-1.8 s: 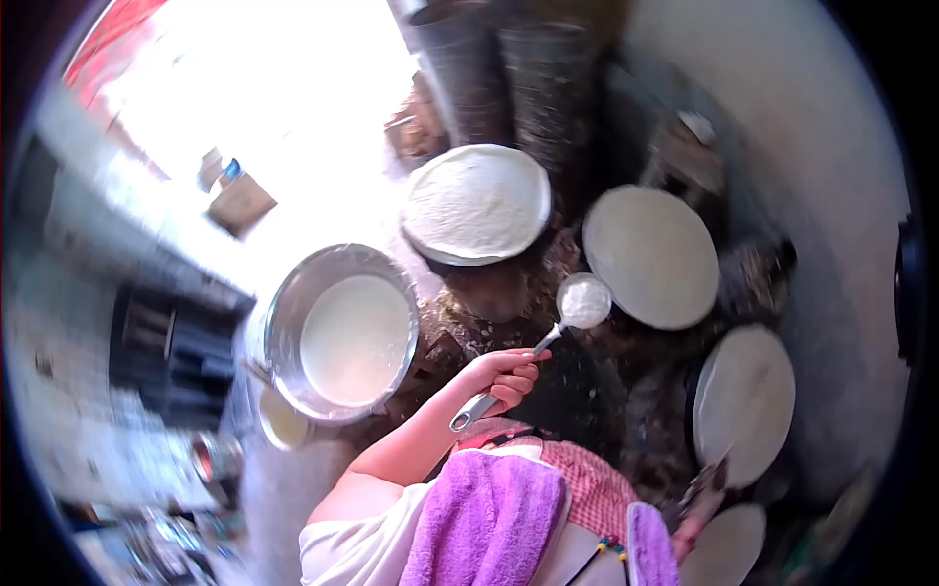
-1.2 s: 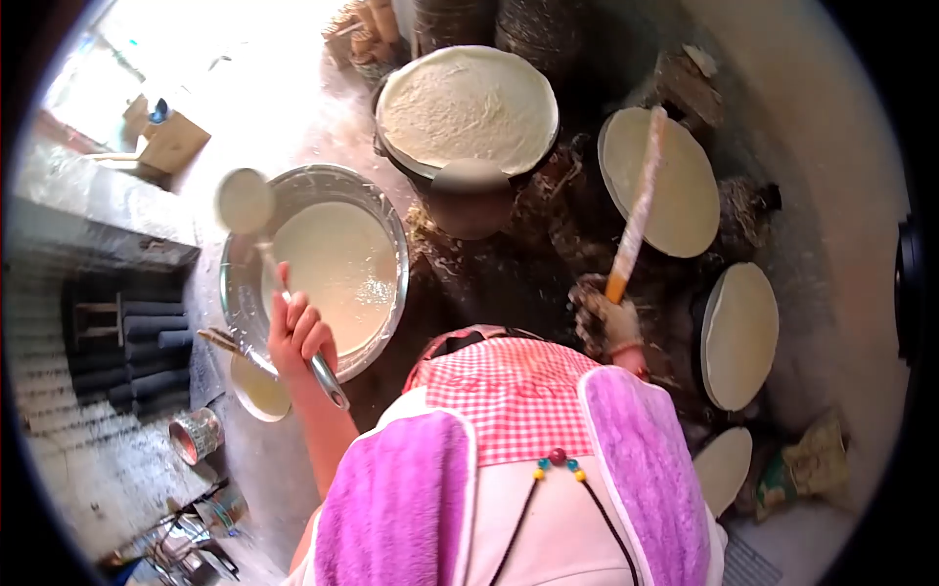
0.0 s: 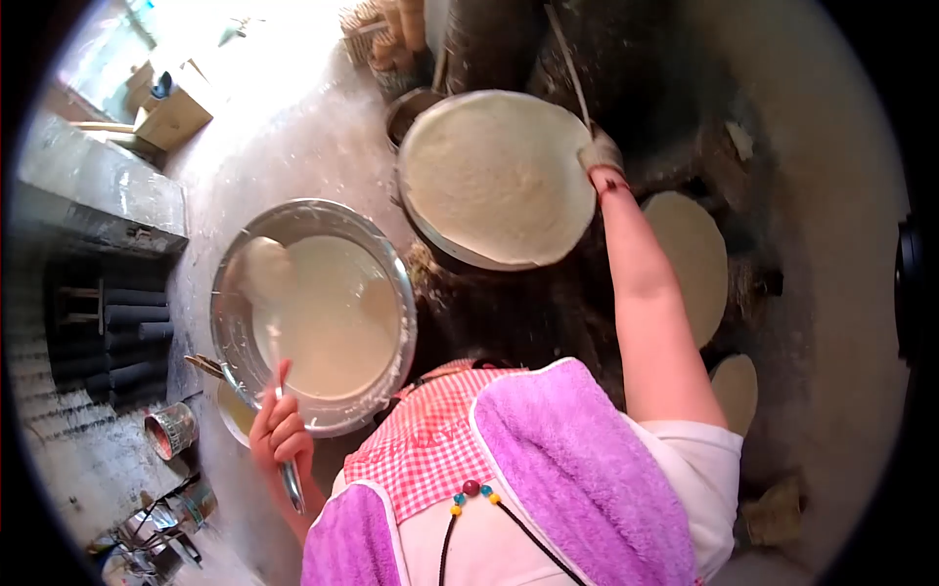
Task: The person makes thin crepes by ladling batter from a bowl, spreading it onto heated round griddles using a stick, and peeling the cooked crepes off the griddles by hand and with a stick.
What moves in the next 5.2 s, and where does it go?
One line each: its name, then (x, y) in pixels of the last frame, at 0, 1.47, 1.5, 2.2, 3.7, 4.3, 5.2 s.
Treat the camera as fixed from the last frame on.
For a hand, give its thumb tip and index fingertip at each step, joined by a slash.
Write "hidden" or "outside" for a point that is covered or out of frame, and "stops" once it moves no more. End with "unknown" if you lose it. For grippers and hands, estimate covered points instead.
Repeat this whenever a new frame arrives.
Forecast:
metal ladle: (276, 359) outside outside outside (292, 318) (230, 367) (265, 207)
flat wooden spreading stick: (569, 70) hidden hidden outside (303, 314) (286, 334) (502, 200)
thin round crepe: (496, 179) outside outside outside hidden hidden hidden
left hand: (265, 400)/(282, 367) outside outside outside (294, 329)/(299, 340) (232, 369)/(253, 363) (270, 247)/(302, 236)

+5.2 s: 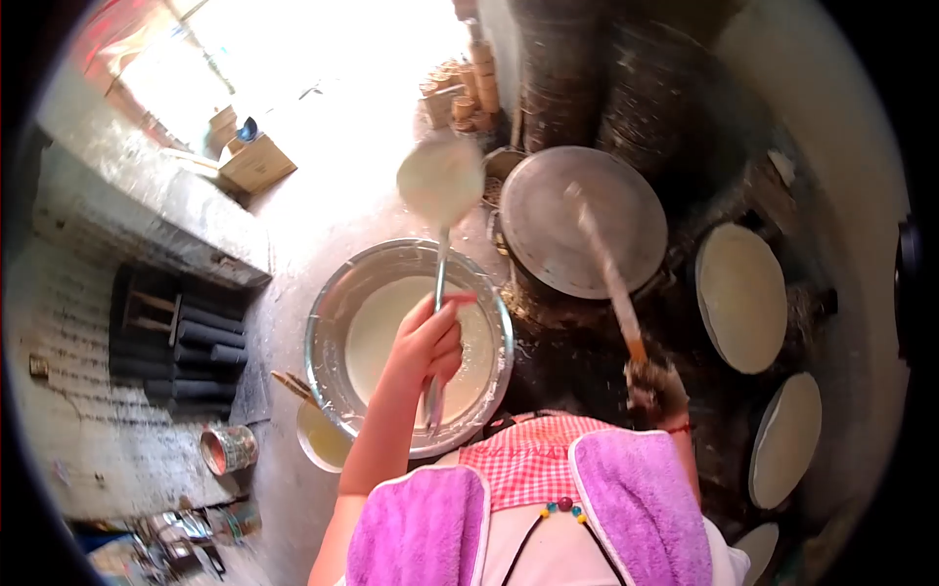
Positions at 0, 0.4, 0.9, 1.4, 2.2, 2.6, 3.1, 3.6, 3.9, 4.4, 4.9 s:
metal ladle: (442, 271) (619, 212) (575, 199) (431, 298) (384, 368) (411, 369) (403, 393) (404, 374) (413, 356) (437, 294) (517, 291)
flat wooden spreading stick: (609, 275) (677, 240) (646, 224) (623, 200) (625, 213) (643, 206) (616, 207) (580, 193) (591, 183) (563, 214) (587, 252)
left hand: (447, 305)/(471, 299) (626, 211)/(630, 220) (586, 203)/(583, 199) (439, 304)/(449, 301) (400, 374)/(405, 368) (426, 371)/(429, 363) (410, 390)/(414, 380) (398, 382)/(408, 364) (408, 363)/(420, 347) (442, 305)/(453, 299) (519, 331)/(510, 301)
right hand: (642, 361)/(630, 354) (682, 320)/(679, 303) (647, 289)/(647, 275) (641, 263)/(639, 260) (640, 255)/(637, 250) (652, 253)/(645, 244) (637, 238)/(628, 225) (645, 225)/(632, 210) (641, 217)/(632, 205) (642, 228)/(630, 216) (645, 292)/(639, 275)

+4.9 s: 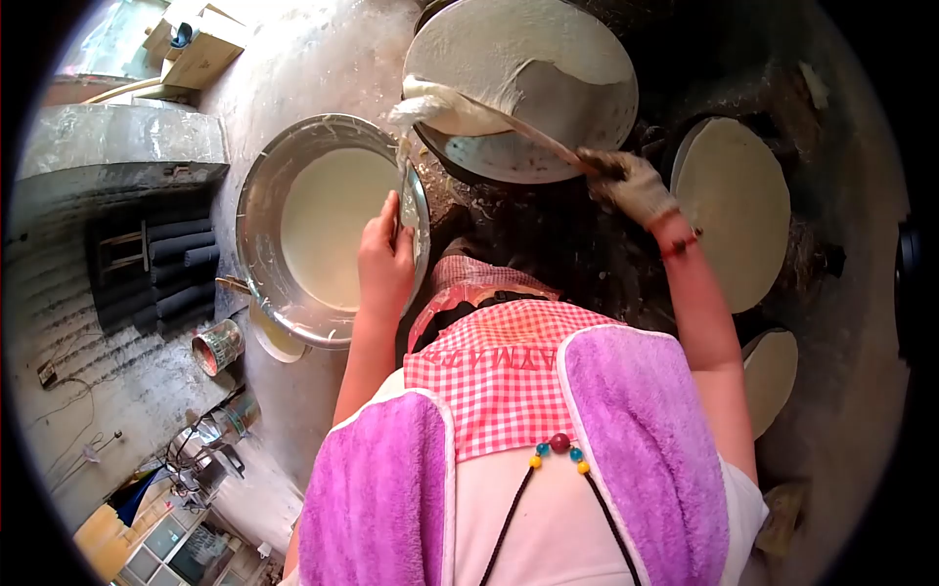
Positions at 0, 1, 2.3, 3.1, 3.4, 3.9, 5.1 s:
metal ladle: (402, 183) (272, 297) (316, 323) (297, 293) (374, 230) (508, 215) (259, 268)
flat wooden spreading stick: (514, 126) (493, 178) (610, 93) (587, 113) (620, 101) (592, 159) (475, 173)
left hand: (405, 234)/(392, 198) (280, 309)/(287, 292) (322, 334)/(330, 312) (309, 302)/(316, 286) (370, 255)/(389, 237) (520, 214)/(529, 208) (254, 279)/(271, 267)
right hand: (592, 187)/(588, 162) (493, 245)/(491, 242) (616, 159)/(608, 168) (584, 195)/(590, 176) (611, 178)/(615, 160) (598, 229)/(599, 207) (486, 278)/(498, 252)

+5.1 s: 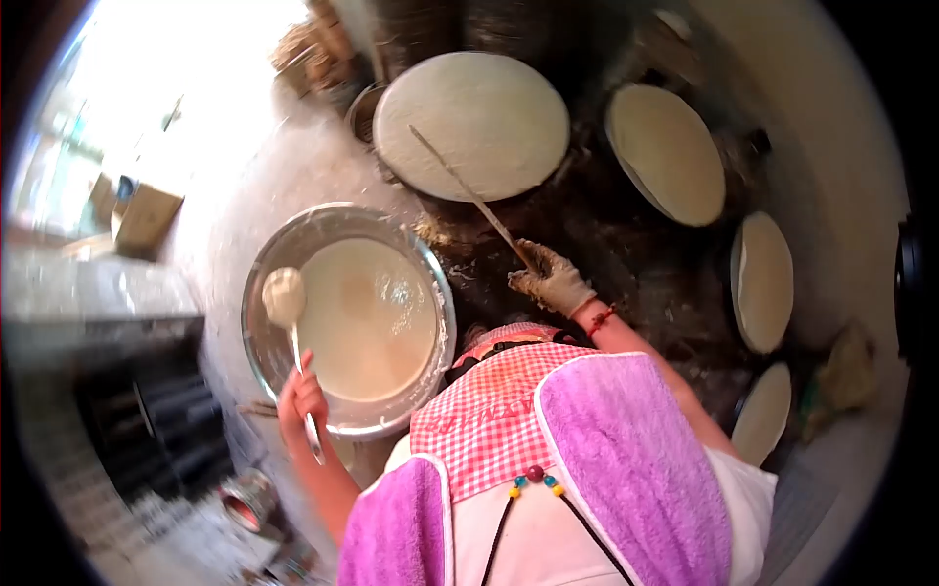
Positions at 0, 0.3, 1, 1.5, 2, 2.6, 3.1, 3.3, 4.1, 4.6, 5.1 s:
metal ladle: (296, 356) (350, 352) (593, 261) (675, 219) (698, 272) (640, 344) (682, 448) (694, 477) (753, 532) (740, 534) (767, 405)
flat wooden spreading stick: (472, 198) (605, 204) (774, 265) (753, 221) (844, 329) (810, 517) outside outside outside outside (762, 415)
thin round crepe: (763, 281) (763, 281) (763, 281) (764, 282) (809, 307) (733, 484) (692, 584) outside outside stops
left hand: (294, 370)/(309, 352) (339, 376)/(362, 356) (574, 276)/(599, 269) (674, 257)/(673, 234) (692, 278)/(700, 278) (627, 347)/(639, 352) (669, 451)/(677, 457) (687, 478)/(691, 484) (751, 539)/(740, 541) (745, 535)/(735, 540) (768, 398)/(773, 406)
right hand: (518, 277)/(516, 256) (584, 290)/(583, 287) (737, 300)/(741, 297) (743, 270)/(749, 260) (826, 338)/(824, 325) (790, 523)/(791, 516) outside outside outside outside (729, 460)/(741, 450)

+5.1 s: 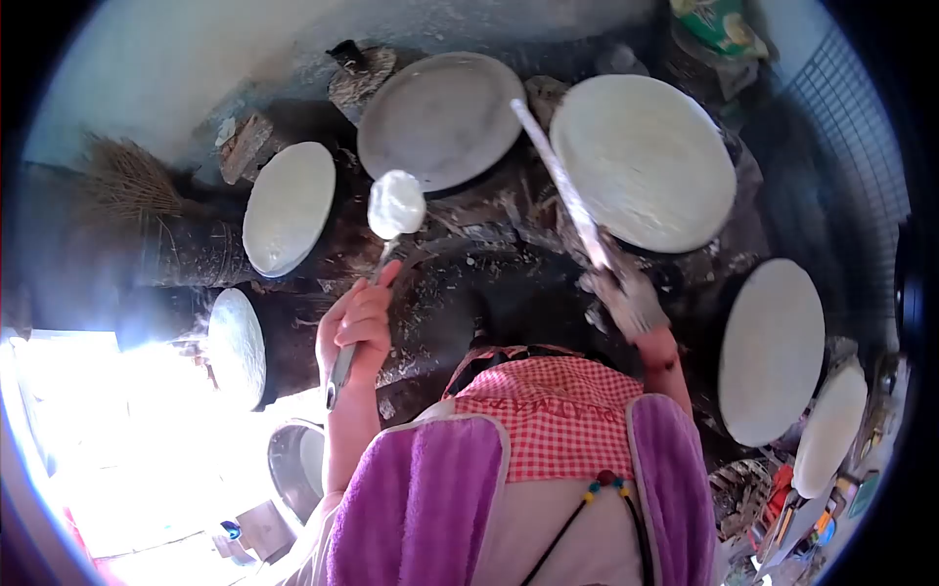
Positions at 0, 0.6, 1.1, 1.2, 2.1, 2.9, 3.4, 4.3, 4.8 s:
metal ladle: (376, 278) (283, 156) (434, 132) (434, 125) (249, 239) (278, 267) (294, 257) (273, 226) (320, 174)
flat wooden spreading stick: (562, 188) (409, 118) (495, 125) (501, 135) (466, 91) (437, 87) (426, 117) (430, 110) (456, 91)
left hand: (357, 282)/(393, 259) (279, 158)/(299, 150) (434, 109)/(450, 112) (436, 103)/(449, 105) (264, 247)/(269, 238) (290, 270)/(294, 263) (316, 271)/(316, 265) (288, 234)/(292, 227) (320, 209)/(312, 190)
right hand: (603, 275)/(612, 238) (434, 185)/(440, 161) (490, 214)/(505, 207) (489, 212)/(505, 205) (457, 144)/(474, 136) (476, 121)/(478, 120) (462, 143)/(464, 131) (486, 108)/(476, 98) (486, 118)/(485, 104)

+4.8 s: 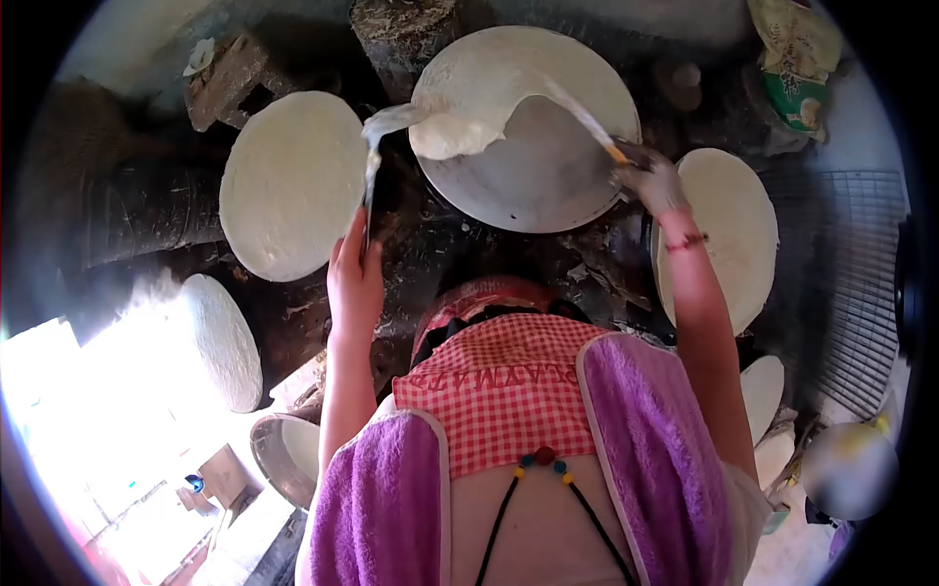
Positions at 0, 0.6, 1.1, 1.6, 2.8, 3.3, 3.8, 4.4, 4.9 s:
metal ladle: (370, 190) (485, 248) (267, 320) (277, 336) (270, 312) (403, 251) (515, 282) (321, 323) (505, 377)
flat wooden spreading stick: (581, 117) (618, 246) (444, 185) (598, 170) (588, 193) (540, 168) (507, 199) (600, 257) (675, 423)
left hand: (370, 250)/(357, 215) (454, 298)/(457, 258) (285, 339)/(288, 319) (291, 352)/(296, 328) (285, 330)/(287, 310) (407, 268)/(419, 254) (511, 263)/(523, 272) (300, 349)/(345, 322) (553, 363)/(579, 372)
right hand: (612, 180)/(609, 152) (581, 317)/(592, 307) (454, 264)/(452, 265) (601, 251)/(610, 256) (565, 253)/(575, 233) (574, 249)/(579, 222) (559, 278)/(552, 261) (557, 314)/(561, 293) (614, 445)/(628, 432)

